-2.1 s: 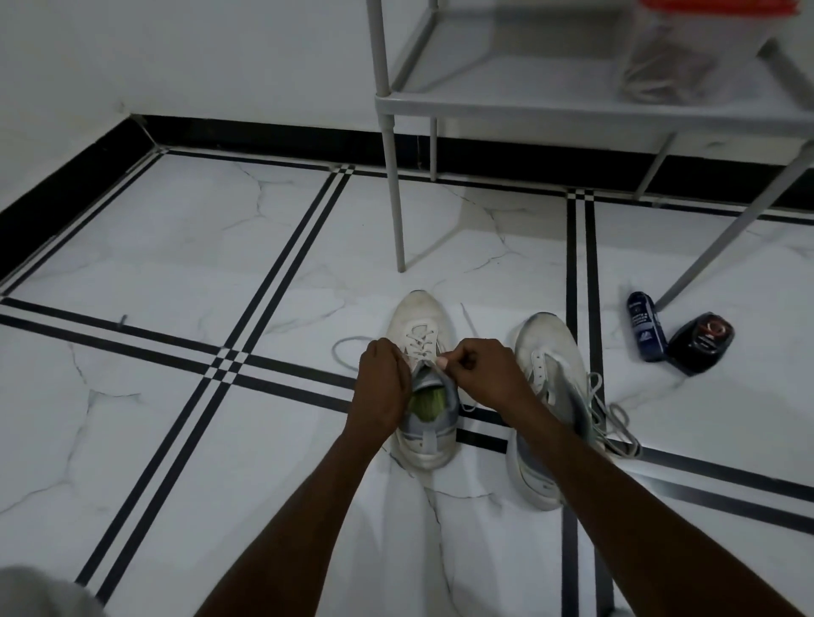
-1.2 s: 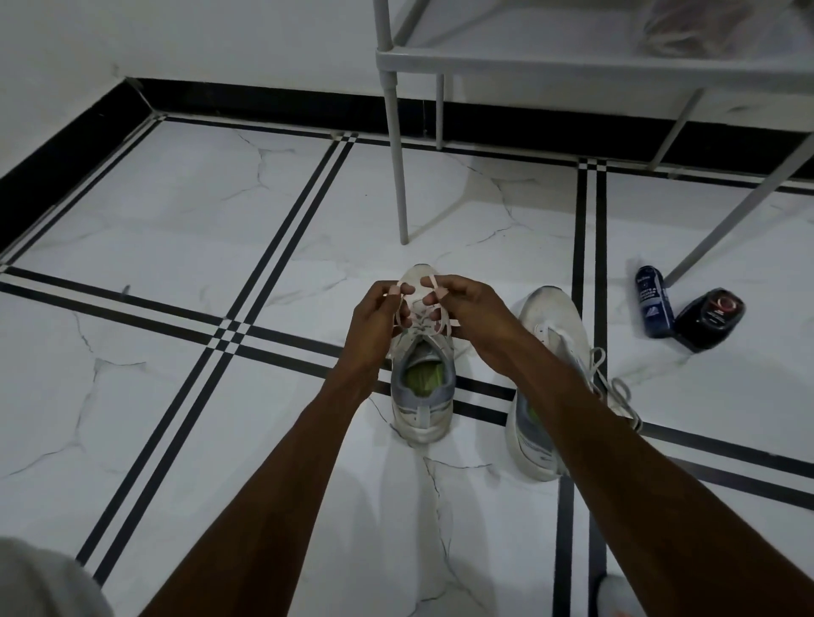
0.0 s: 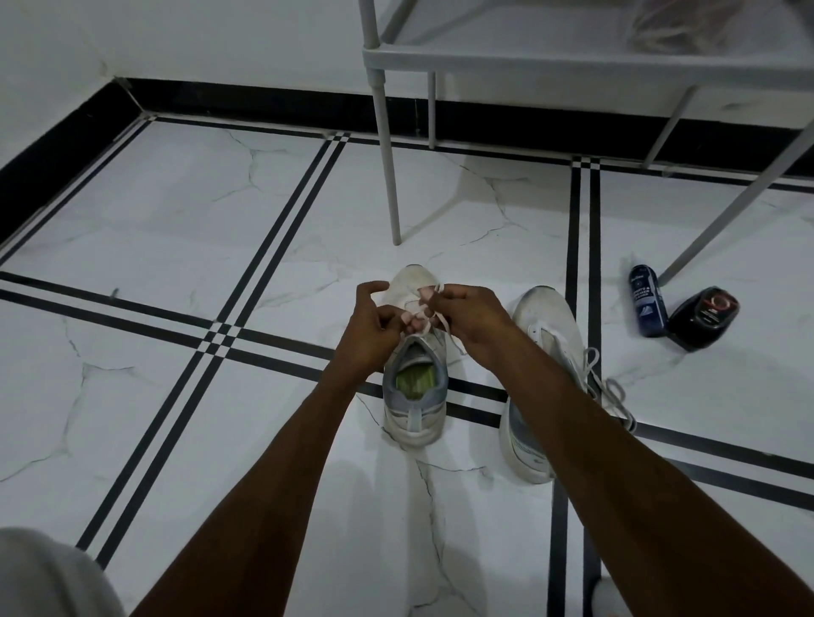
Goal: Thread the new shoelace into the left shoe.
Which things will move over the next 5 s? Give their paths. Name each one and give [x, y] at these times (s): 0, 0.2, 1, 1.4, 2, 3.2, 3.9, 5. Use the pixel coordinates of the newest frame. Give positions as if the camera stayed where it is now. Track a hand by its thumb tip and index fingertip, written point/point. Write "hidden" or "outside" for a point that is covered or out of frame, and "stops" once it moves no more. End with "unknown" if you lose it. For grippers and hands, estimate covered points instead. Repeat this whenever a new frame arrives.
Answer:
white shoelace: [418, 314] [414, 326] [413, 331] [413, 330] [418, 333] [421, 329] [417, 328] [432, 327]
left hand: [406, 312]/[388, 285] [404, 313]/[387, 292] [368, 335]/[367, 338] [368, 341]/[366, 342] [354, 346]/[352, 346] [403, 330]/[399, 336] [408, 330]/[408, 332] [414, 322]/[414, 321]
right hand: [421, 296]/[420, 301] [423, 324]/[420, 318] [463, 325]/[475, 330] [463, 327]/[464, 322] [494, 332]/[487, 336] [442, 336]/[450, 338] [427, 341]/[427, 323] [442, 329]/[442, 332]

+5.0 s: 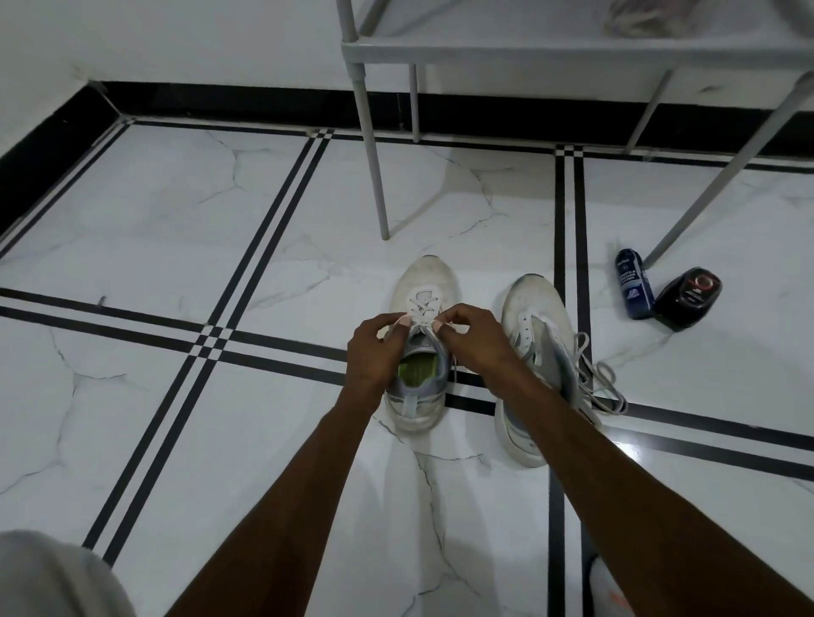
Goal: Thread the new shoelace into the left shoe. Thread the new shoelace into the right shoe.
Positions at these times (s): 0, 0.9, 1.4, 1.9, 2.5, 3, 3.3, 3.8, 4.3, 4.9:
white sneaker (left-foot): [421, 345] [386, 346] [440, 340] stops
white shoelace: [424, 318] [403, 323] [397, 320] stops
white shoelace: [598, 380] [598, 380] [640, 382] [739, 369] outside outside outside [771, 344] [765, 349] [723, 355]
left hand: [407, 315]/[407, 314] [377, 291]/[376, 280] [546, 350]/[536, 327] [611, 326]/[603, 310] [618, 282]/[614, 311] [605, 276]/[596, 307] [573, 262]/[567, 297] [553, 273]/[549, 304] [552, 282]/[545, 313] [549, 338]/[527, 321]
right hand: [434, 320]/[434, 323] [415, 314]/[418, 305] [590, 360]/[586, 335] [614, 326]/[615, 329] [618, 316]/[610, 291] [592, 320]/[587, 299] [670, 323]/[674, 302] [652, 334]/[655, 315] [602, 327]/[600, 301] [564, 325]/[564, 318]

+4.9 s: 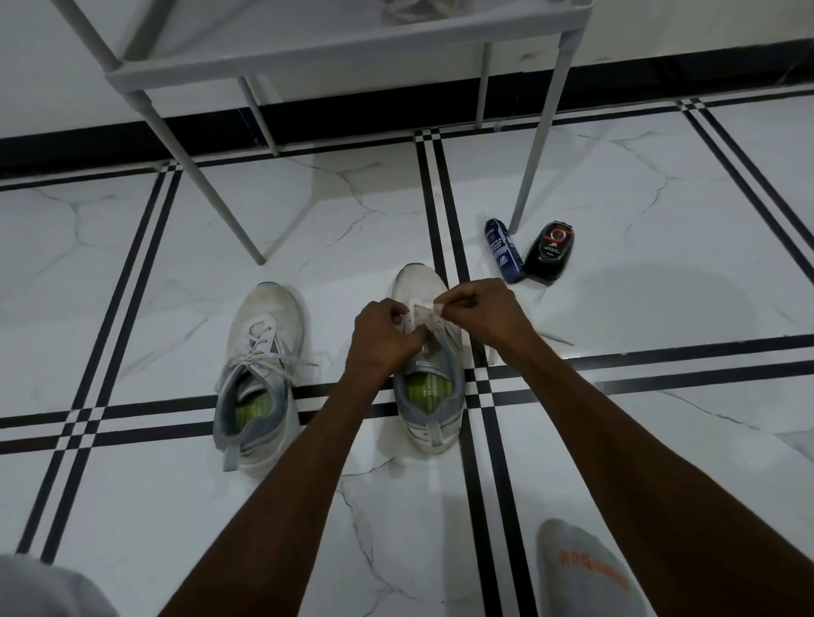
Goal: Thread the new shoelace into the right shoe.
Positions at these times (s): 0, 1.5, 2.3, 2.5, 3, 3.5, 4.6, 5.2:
white sneaker (right-foot): [426, 360] [421, 393] stops
white shoelace: [490, 328] [496, 323] [497, 322] [497, 322] [493, 323] [381, 332] [414, 344] [431, 317]
left hand: [429, 326]/[407, 314] [392, 335]/[403, 340] [371, 321]/[363, 298] [401, 337]/[397, 343] [397, 330]/[394, 325] [258, 315]/[265, 307] [395, 356]/[408, 335] [404, 322]/[380, 293]
right hand: [437, 310]/[437, 303] [407, 343]/[417, 336] [420, 344]/[416, 345] [416, 347]/[415, 346] [419, 343]/[418, 345] [419, 345]/[420, 346] [455, 339]/[426, 344] [453, 294]/[457, 300]

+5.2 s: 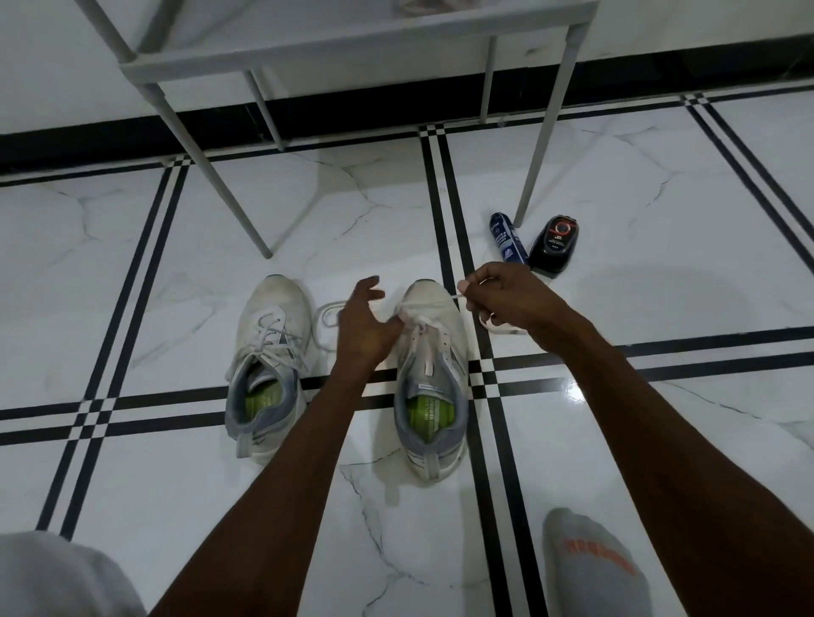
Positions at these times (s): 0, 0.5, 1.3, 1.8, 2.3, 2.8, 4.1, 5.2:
white shoelace: [439, 307] [436, 304] [406, 306] [355, 317] [352, 325] [353, 327] [381, 317] [458, 308]
left hand: [411, 313]/[387, 285] [441, 313]/[439, 288] [389, 304]/[381, 297] [409, 299]/[411, 303] [423, 326]/[423, 330] [426, 329]/[425, 334] [426, 341]/[429, 344] [426, 340]/[426, 343]
right hand: [460, 284]/[464, 291] [440, 283]/[449, 288] [455, 293]/[445, 298] [428, 324]/[454, 315] [454, 333]/[447, 333] [453, 337]/[445, 334] [446, 329]/[450, 312] [538, 272]/[545, 259]

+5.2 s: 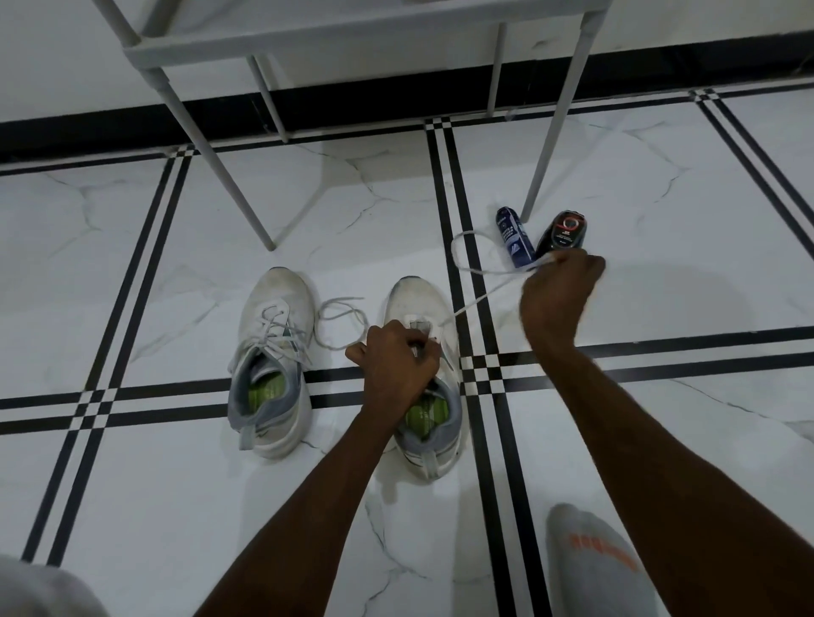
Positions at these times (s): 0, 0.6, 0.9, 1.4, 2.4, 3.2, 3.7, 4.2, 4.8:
white shoelace: [464, 303] [457, 314] [448, 320] [443, 327] [415, 326] stops
left hand: [432, 335]/[432, 338] [426, 340]/[431, 346] [428, 346]/[431, 352] [427, 345]/[430, 343] [378, 336]/[375, 326] [381, 326]/[379, 329] [388, 319]/[388, 331] [374, 325]/[376, 335] [377, 320]/[375, 339]
right hand: [547, 267]/[554, 254] [417, 327]/[439, 328] [427, 327]/[444, 342] [456, 317]/[450, 325] [437, 318]/[444, 328] [447, 312]/[447, 324] [451, 312]/[453, 324] [440, 315]/[445, 324] [433, 313]/[435, 327]

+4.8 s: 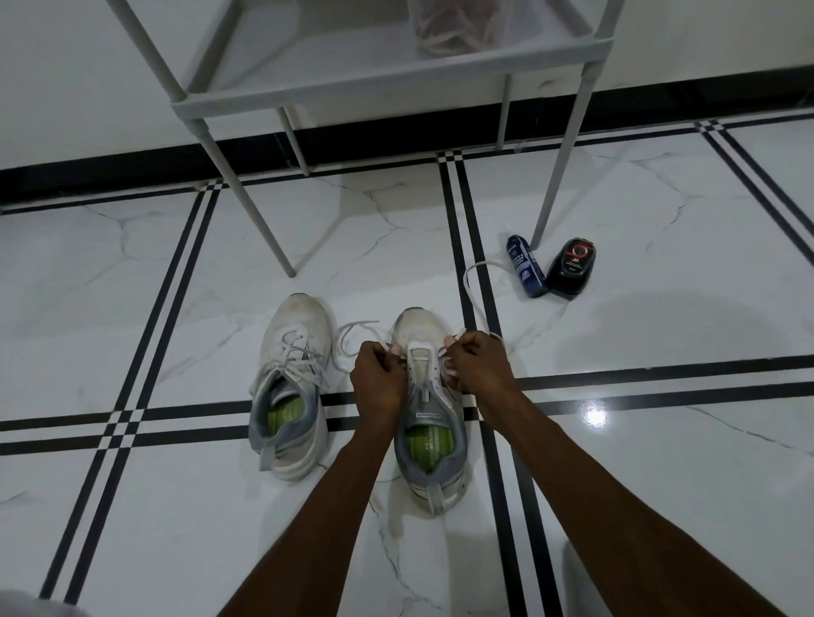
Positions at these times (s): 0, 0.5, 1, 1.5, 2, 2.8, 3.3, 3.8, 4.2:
white shoelace: [424, 350] [426, 290] [413, 103] outside outside [429, 269] [396, 312] [401, 320] [401, 322]
left hand: [392, 343]/[390, 362] [377, 235]/[403, 247] outside outside outside [383, 200]/[387, 203] [421, 352]/[406, 353] [402, 363]/[414, 378] [407, 355]/[408, 361]
right hand: [446, 336]/[448, 350] [449, 226]/[427, 238] outside outside outside [451, 219]/[439, 211] [432, 355]/[428, 354] [429, 361]/[427, 362] [425, 346]/[430, 342]

